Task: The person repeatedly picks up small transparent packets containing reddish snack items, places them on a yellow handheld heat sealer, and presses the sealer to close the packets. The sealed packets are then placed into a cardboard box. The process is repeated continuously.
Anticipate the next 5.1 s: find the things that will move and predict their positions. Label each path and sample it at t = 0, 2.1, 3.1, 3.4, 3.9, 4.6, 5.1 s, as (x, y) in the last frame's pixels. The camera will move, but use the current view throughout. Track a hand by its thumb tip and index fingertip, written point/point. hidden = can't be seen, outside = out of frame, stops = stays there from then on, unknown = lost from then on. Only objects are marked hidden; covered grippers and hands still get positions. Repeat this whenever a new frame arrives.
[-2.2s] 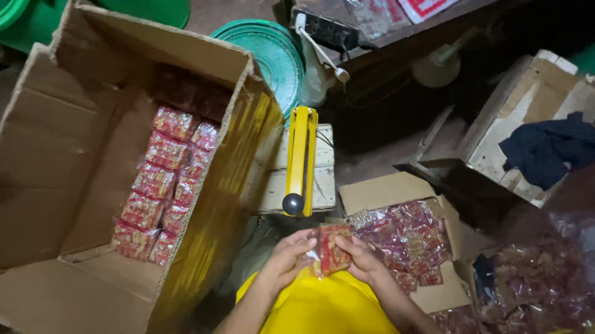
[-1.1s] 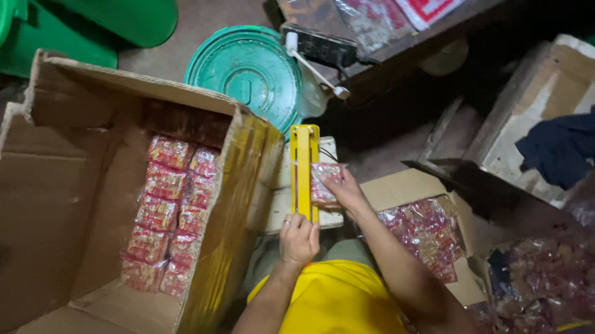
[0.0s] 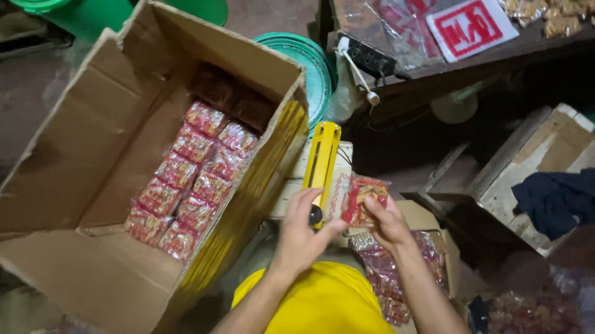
clear packet of red snacks: (214, 85) (214, 85) (218, 96) (196, 111) (335, 236) (358, 220) (347, 253)
left hand: (343, 226)/(322, 194) (275, 310)/(275, 330) (231, 113)/(216, 97) (208, 141)/(183, 108) (319, 259)/(302, 197) (326, 229)/(326, 229) (321, 241)/(327, 246)
right hand: (364, 202)/(368, 190) (378, 172)/(362, 145) (330, 265)/(331, 261) (311, 250)/(306, 238) (355, 231)/(340, 210) (367, 225)/(363, 206) (347, 253)/(343, 241)

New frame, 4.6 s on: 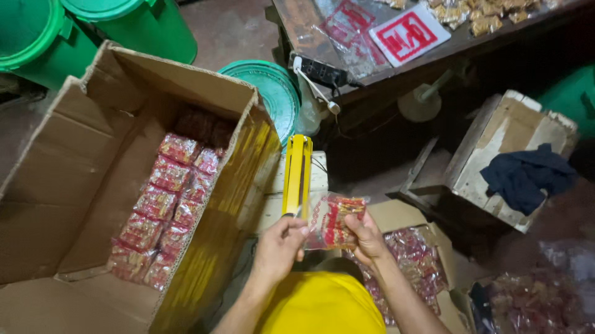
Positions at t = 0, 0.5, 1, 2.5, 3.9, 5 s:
clear packet of red snacks: (335, 221) (331, 256) (311, 210) (316, 188) outside hidden
clear packet of red snacks: (224, 136) (224, 136) (224, 136) (224, 136) (224, 136) (236, 153)
left hand: (305, 235)/(306, 235) (305, 249)/(312, 252) (279, 197)/(278, 197) (308, 232)/(301, 229) outside (253, 159)/(236, 152)
right hand: (345, 225)/(341, 208) (332, 256)/(329, 246) (304, 209)/(313, 201) (310, 191)/(316, 183) (313, 240)/(298, 226) (332, 289)/(330, 279)

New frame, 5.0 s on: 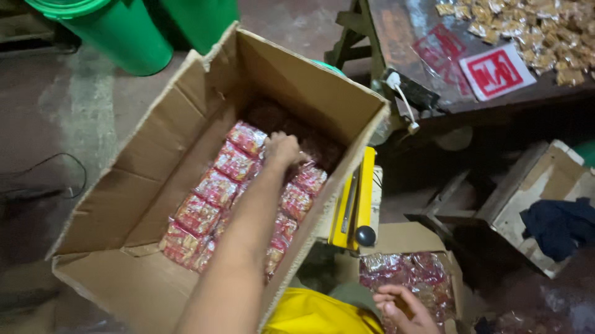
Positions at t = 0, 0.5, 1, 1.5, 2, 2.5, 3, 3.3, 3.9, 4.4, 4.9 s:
clear packet of red snacks: (296, 154) (286, 132) (400, 282) (375, 278) (366, 227) (372, 211) (374, 210) (376, 210) (399, 239) outside hidden
left hand: (312, 164)/(294, 152) (301, 166)/(287, 143) (399, 298)/(378, 258) (361, 267)/(364, 269) (342, 204)/(331, 200) (366, 246)/(355, 252) (366, 251)/(357, 255) (375, 249)/(366, 242) (403, 266)/(388, 244) outside (84, 201)/(82, 197)
right hand: (387, 309)/(380, 298) (374, 285)/(362, 272) (409, 284)/(392, 272) (382, 284)/(379, 269) (364, 222)/(368, 221) (369, 205)/(373, 206) (370, 205)/(374, 204) (374, 206)/(381, 203) (406, 247)/(395, 224) (388, 207)/(378, 194) (397, 213)/(390, 202)

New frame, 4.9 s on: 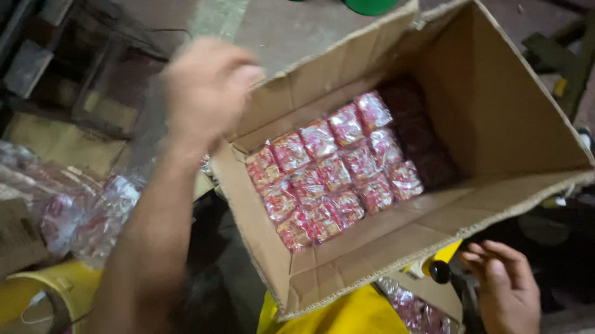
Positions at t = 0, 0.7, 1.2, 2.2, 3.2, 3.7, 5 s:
yellow heat sealer with black knob: (441, 258) (441, 258) (441, 258) (441, 258) (445, 224) (443, 224) (438, 223)
clear packet of red snacks: (323, 221) (321, 215) (494, 218) (428, 311) (443, 249) (449, 251) (247, 223)
left hand: (256, 81)/(255, 76) (327, 228)/(332, 225) (482, 243)/(474, 180) (414, 309)/(408, 298) (427, 273)/(411, 267) (423, 277)/(405, 271) (229, 236)/(225, 224)
right hand: (494, 266)/(490, 251) (477, 309)/(472, 295) (482, 326)/(466, 298) (444, 314)/(430, 299) (435, 239)/(442, 240) (448, 246)/(447, 249) (494, 304)/(487, 281)

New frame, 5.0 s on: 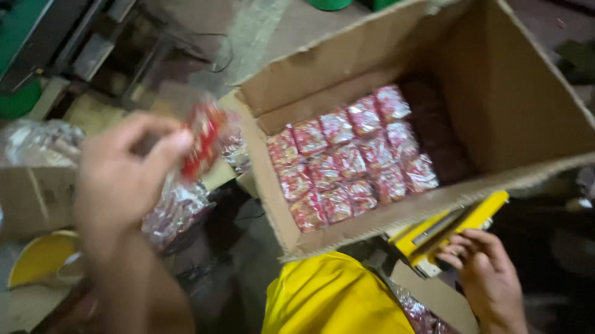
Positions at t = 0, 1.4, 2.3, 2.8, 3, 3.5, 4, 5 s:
yellow heat sealer with black knob: (451, 230) (451, 230) (451, 230) (451, 230) (451, 230) (451, 230) (437, 194) (424, 201)
clear packet of red snacks: (308, 212) (274, 195) (406, 272) (388, 280) (386, 270) (421, 223) (418, 227) (456, 241)
left hand: (190, 143)/(189, 139) (285, 205)/(296, 199) (420, 268)/(417, 243) (387, 266)/(389, 264) (385, 247)/(385, 250) (408, 208)/(403, 205) (407, 243)/(392, 245) (436, 233)/(430, 201)
right hand: (476, 259)/(469, 239) (424, 262)/(421, 249) (424, 283)/(424, 263) (412, 287)/(410, 277) (405, 277)/(409, 268) (438, 217)/(440, 216) (435, 221)/(438, 222) (476, 235)/(478, 231)

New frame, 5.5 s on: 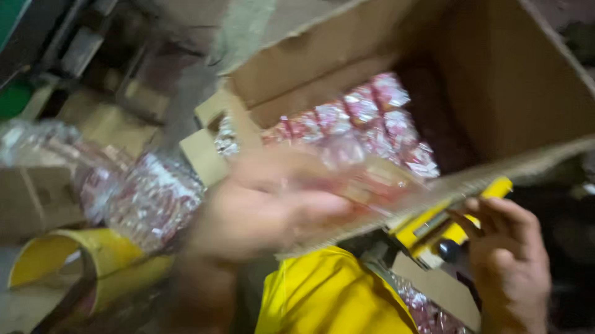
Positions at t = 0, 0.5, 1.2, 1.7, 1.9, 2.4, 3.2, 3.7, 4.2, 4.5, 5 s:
yellow heat sealer with black knob: (451, 223) (451, 223) (451, 223) (451, 223) (451, 223) (451, 223) (451, 223) (451, 223) (483, 189) (459, 183) (457, 184)
clear packet of red snacks: hidden (355, 172) (348, 176) (389, 118) (429, 228) (437, 275) (430, 277) (408, 246) (437, 209) stops
left hand: (348, 209)/(361, 195) (147, 119)/(131, 104) (350, 175)/(359, 167) (371, 156)/(368, 94) (438, 252)/(419, 200) (439, 262)/(435, 241) (426, 253)/(428, 251) (383, 214)/(381, 219) (421, 231)/(407, 233) (409, 240)/(395, 240) (408, 243)/(396, 241)
right hand: (487, 254)/(493, 210) (480, 219)/(480, 196) (430, 260)/(425, 249) (429, 261)/(418, 248) (469, 301)/(436, 245) (439, 281)/(427, 256) (436, 281)/(431, 261) (404, 242)/(411, 240) (425, 198)/(432, 205) stops

